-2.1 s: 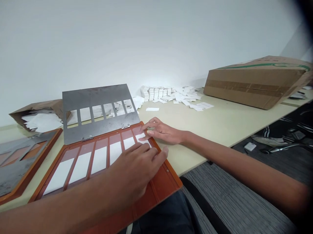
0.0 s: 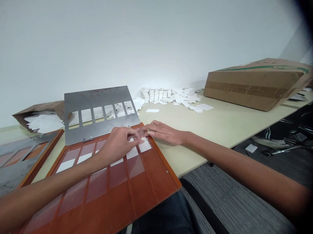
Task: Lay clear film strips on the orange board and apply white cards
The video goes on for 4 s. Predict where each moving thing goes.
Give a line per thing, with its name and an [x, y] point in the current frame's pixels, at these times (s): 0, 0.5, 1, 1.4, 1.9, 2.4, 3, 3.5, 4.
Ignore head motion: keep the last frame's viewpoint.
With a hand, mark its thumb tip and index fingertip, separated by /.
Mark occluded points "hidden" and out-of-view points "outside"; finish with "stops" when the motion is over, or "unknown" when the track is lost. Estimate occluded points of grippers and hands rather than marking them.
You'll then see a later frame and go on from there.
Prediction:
left hand: [145, 140]/[141, 145] [145, 139]/[140, 145] [144, 139]/[140, 144] [142, 140]/[141, 145] [145, 143]/[140, 145] [139, 137]/[138, 138] unknown
right hand: [149, 133]/[137, 134] [149, 136]/[144, 137] [149, 139]/[143, 141] [151, 142]/[142, 143] [152, 145]/[144, 148] [151, 145]/[145, 149] [151, 141]/[143, 147] [153, 145]/[144, 147] [153, 149]/[143, 147]

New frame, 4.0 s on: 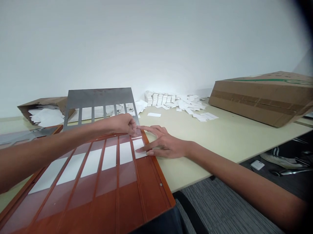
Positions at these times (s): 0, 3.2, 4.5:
clear film strip: [137, 135] [140, 147] [139, 144]
left hand: [138, 137]/[133, 135] [136, 145]/[140, 152] [133, 166]/[126, 174]
right hand: [149, 156]/[139, 153] [149, 156]/[139, 155] [148, 147]/[139, 150]

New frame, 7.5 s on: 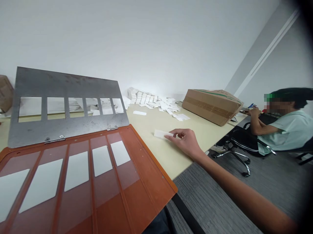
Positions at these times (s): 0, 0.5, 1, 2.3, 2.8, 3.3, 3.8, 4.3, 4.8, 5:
white card: [162, 135] [160, 132] [102, 162] [87, 169] [124, 140] [173, 123] [97, 164] [105, 156] [178, 118] [169, 137]
right hand: [167, 134]/[168, 136] [162, 133]/[165, 136] [105, 162]/[114, 165] [84, 182]/[95, 179] [129, 144]/[132, 141] [168, 128]/[170, 130] [94, 171]/[107, 169] [105, 162]/[114, 163] [176, 122]/[180, 125] [173, 132]/[175, 132]

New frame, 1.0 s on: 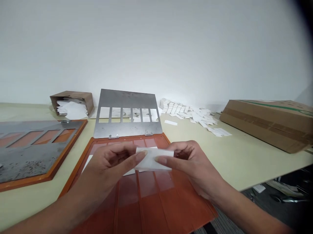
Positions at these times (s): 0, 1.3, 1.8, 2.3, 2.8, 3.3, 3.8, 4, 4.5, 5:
white card: [154, 159] [145, 162] [167, 146] [212, 137] [148, 160] [154, 156] [221, 133] [206, 151] [172, 149] [148, 153]
left hand: [145, 153]/[144, 157] [145, 161]/[144, 168] [128, 142]/[136, 150] [119, 142]/[129, 144] [136, 152]/[136, 153] [135, 148]/[137, 152] [123, 143]/[130, 150] [122, 144]/[130, 149] [132, 145]/[138, 144] [137, 151]/[136, 151]
right hand: [158, 160]/[162, 164] [145, 170]/[149, 171] [172, 150]/[173, 148] [207, 142]/[208, 144] [149, 165]/[155, 167] [154, 160]/[159, 163] [219, 137]/[222, 141] [212, 148]/[213, 147] [170, 151]/[171, 149] [146, 159]/[150, 160]

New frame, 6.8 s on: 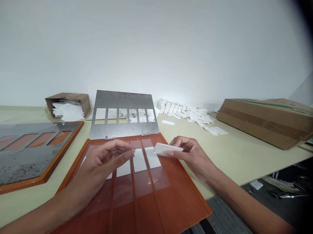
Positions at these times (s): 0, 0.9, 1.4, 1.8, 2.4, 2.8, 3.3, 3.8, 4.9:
left hand: [128, 153]/[131, 151] [120, 147]/[120, 156] [124, 149]/[111, 173] [121, 143]/[106, 165] [66, 121]/[59, 143] outside [31, 174]/[12, 204] [44, 172]/[45, 178] [124, 143]/[130, 146]
right hand: [167, 153]/[175, 154] [199, 125]/[200, 127] [189, 130]/[190, 134] [187, 132]/[186, 132] [187, 134]/[187, 136] [186, 138]/[186, 136] [170, 133]/[167, 135] [166, 146]/[157, 152] [164, 148]/[155, 151]

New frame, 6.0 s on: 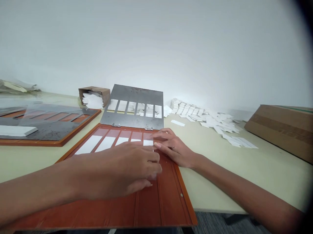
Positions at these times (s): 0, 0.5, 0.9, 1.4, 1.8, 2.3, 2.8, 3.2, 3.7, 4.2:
clear film strip: [148, 142] [148, 142] [152, 147] [152, 148] [152, 149] [150, 147] [151, 145] [151, 143] [150, 141] [152, 139]
left hand: [149, 180]/[148, 185] [138, 173]/[153, 168] [139, 164]/[159, 162] [135, 165]/[160, 154] [151, 149]/[155, 153] [153, 150]/[152, 149] [153, 149]/[151, 148] [155, 148]/[150, 148] [157, 151]/[152, 139] [151, 146]/[152, 134]
right hand: [157, 147]/[149, 154] [156, 149]/[153, 156] [156, 149]/[154, 156] [157, 149]/[153, 156] [157, 148]/[153, 157] [158, 146]/[152, 154] [160, 144]/[149, 150] [163, 141]/[151, 129] [164, 146]/[150, 140] [163, 152]/[148, 151]

